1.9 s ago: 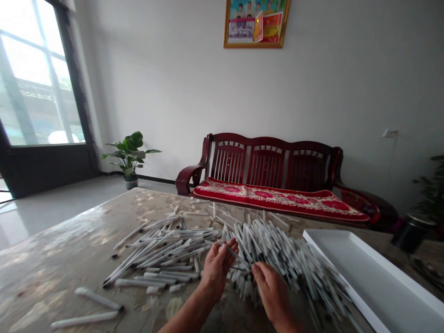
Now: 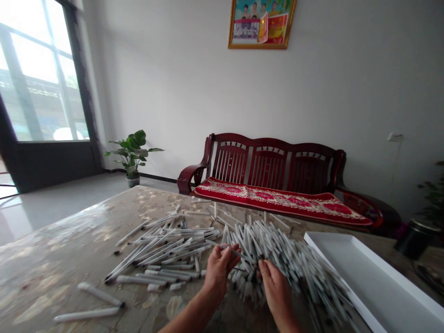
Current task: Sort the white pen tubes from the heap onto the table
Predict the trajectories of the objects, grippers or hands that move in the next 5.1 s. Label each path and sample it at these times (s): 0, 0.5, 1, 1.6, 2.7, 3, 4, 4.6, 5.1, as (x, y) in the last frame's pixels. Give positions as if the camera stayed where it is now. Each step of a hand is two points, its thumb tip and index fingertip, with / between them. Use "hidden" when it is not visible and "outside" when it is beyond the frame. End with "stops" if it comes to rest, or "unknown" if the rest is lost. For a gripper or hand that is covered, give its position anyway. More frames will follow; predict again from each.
white pen tube: (240, 255) (240, 256) (234, 252) (206, 242) hidden hidden hidden hidden hidden
white pen tube: hidden hidden hidden hidden hidden hidden (238, 249) (239, 260) (240, 257)
left hand: (232, 246)/(227, 249) (233, 246)/(228, 250) (226, 242)/(222, 248) (212, 234)/(208, 240) (197, 251)/(199, 250) (218, 247)/(218, 246) (236, 252)/(236, 244) (233, 247)/(227, 244) (234, 246)/(226, 248)
right hand: (260, 261)/(255, 268) (259, 263)/(255, 266) (260, 270)/(257, 267) (272, 261)/(270, 263) (272, 259)/(268, 260) (268, 260)/(264, 261) (263, 261)/(259, 262) (252, 265)/(253, 284) (255, 264)/(254, 269)

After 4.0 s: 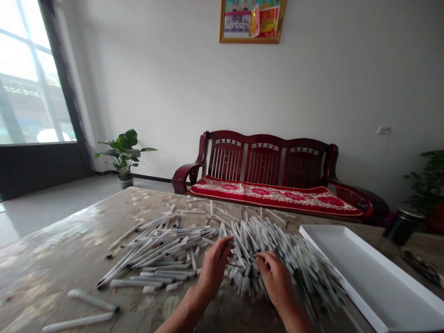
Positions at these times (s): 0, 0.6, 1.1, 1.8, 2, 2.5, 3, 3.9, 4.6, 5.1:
white pen tube: (234, 246) (235, 257) (236, 254) (237, 251) (238, 252) (239, 252) (237, 250) (209, 240) (208, 238) hidden
thin black pen refill: hidden hidden hidden hidden hidden hidden hidden (246, 249) (259, 249) (256, 251)
left hand: (232, 249)/(232, 241) (229, 244)/(224, 242) (230, 243)/(223, 245) (233, 245)/(225, 247) (233, 245)/(225, 247) (233, 245)/(225, 247) (232, 243)/(225, 246) (216, 235)/(210, 240) (214, 241)/(218, 235) (193, 247)/(194, 246)
right hand: (259, 256)/(256, 257) (249, 261)/(250, 279) (251, 260)/(250, 265) (255, 258)/(252, 260) (257, 256)/(252, 262) (257, 256)/(254, 264) (256, 259)/(253, 258) (264, 255)/(263, 258) (270, 254)/(266, 250) (268, 256)/(264, 252)

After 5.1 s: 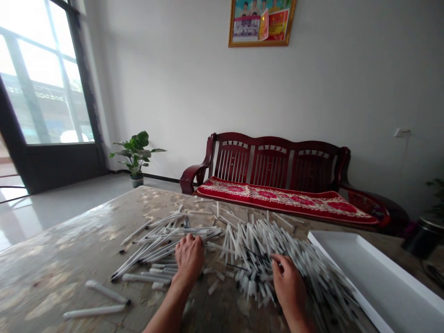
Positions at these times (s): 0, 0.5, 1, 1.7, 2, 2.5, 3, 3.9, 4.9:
white pen tube: hidden hidden (250, 265) (239, 256) (242, 257) stops
left hand: (200, 246)/(201, 246) (235, 255)/(236, 255) (247, 268)/(249, 266) (232, 241)/(228, 241) (237, 246)/(234, 246) stops
right hand: (275, 260)/(271, 257) (270, 259)/(263, 253) (257, 264)/(252, 269) (258, 265)/(252, 264) (256, 263)/(254, 280) (260, 262)/(259, 267) (262, 261)/(259, 267) (263, 261)/(260, 269) (262, 261)/(258, 261)

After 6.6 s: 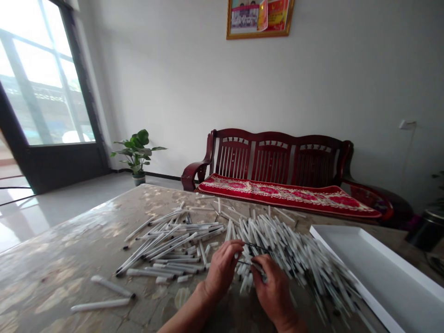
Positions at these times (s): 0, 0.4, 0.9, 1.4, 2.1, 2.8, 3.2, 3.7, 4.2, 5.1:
thin black pen refill: (248, 264) (254, 261) (258, 248) (278, 238) hidden hidden hidden hidden hidden hidden
heap of white pens: (287, 252) (287, 252) (287, 252) (287, 252) (287, 252) (287, 252) (284, 246) (284, 242) stops
left hand: (239, 252)/(244, 252) (247, 260)/(253, 254) (231, 242)/(237, 237) (231, 241)/(234, 232) (233, 249)/(236, 238) (234, 251)/(234, 235) (231, 252)/(235, 234) (234, 244)/(240, 228) (232, 241)/(243, 227) (246, 284)/(248, 263)
right hand: (254, 266)/(250, 263) (253, 263)/(251, 258) (273, 251)/(274, 242) (282, 242)/(278, 235) (247, 218)/(246, 220) (246, 223)/(245, 223) (274, 252)/(268, 235) (267, 244)/(261, 230) (267, 241)/(260, 228) (265, 276)/(257, 269)

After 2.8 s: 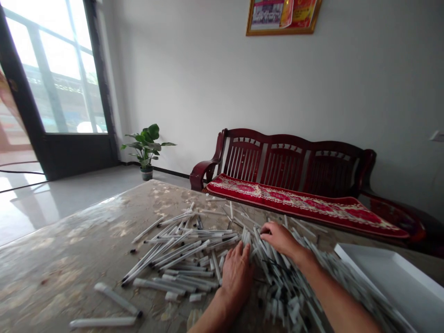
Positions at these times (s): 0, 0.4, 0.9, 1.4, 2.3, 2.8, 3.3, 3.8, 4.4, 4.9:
heap of white pens: (302, 262) (302, 262) (303, 258) (304, 254) (310, 260) stops
left hand: (249, 266)/(249, 245) (247, 266)/(250, 245) (249, 256)/(256, 238) (247, 253)/(259, 238) (268, 310)/(268, 283) (271, 295)/(271, 284) (264, 267)/(262, 256) (258, 271)/(262, 263) (269, 286)/(272, 281) (271, 283)/(267, 281)
right hand: (264, 234)/(262, 233) (295, 271)/(288, 250) (286, 260)/(279, 243) (286, 257)/(277, 240) (290, 303)/(278, 291) (288, 266)/(274, 260) (284, 266)/(273, 261) (287, 277)/(274, 276) (314, 299)/(287, 286) (304, 276)/(298, 277)

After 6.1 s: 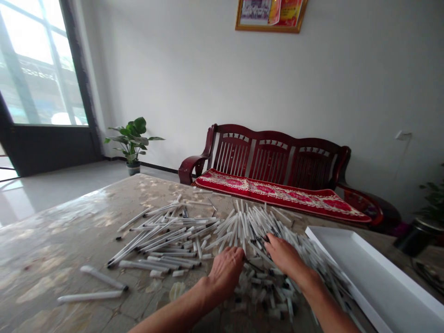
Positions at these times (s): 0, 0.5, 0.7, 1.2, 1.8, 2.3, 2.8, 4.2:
left hand: (241, 261)/(243, 262) (231, 235)/(231, 226) (243, 258)/(248, 252) (243, 282)/(245, 261) (252, 320)/(249, 274) (247, 321)/(245, 274) (248, 327)/(243, 267) (260, 283)/(252, 259)
right hand: (267, 244)/(263, 243) (251, 231)/(252, 226) (266, 256)/(260, 250) (262, 264)/(259, 262) (260, 270)/(256, 265) (253, 274)/(250, 264) (263, 266)/(260, 265) (298, 257)/(282, 252)

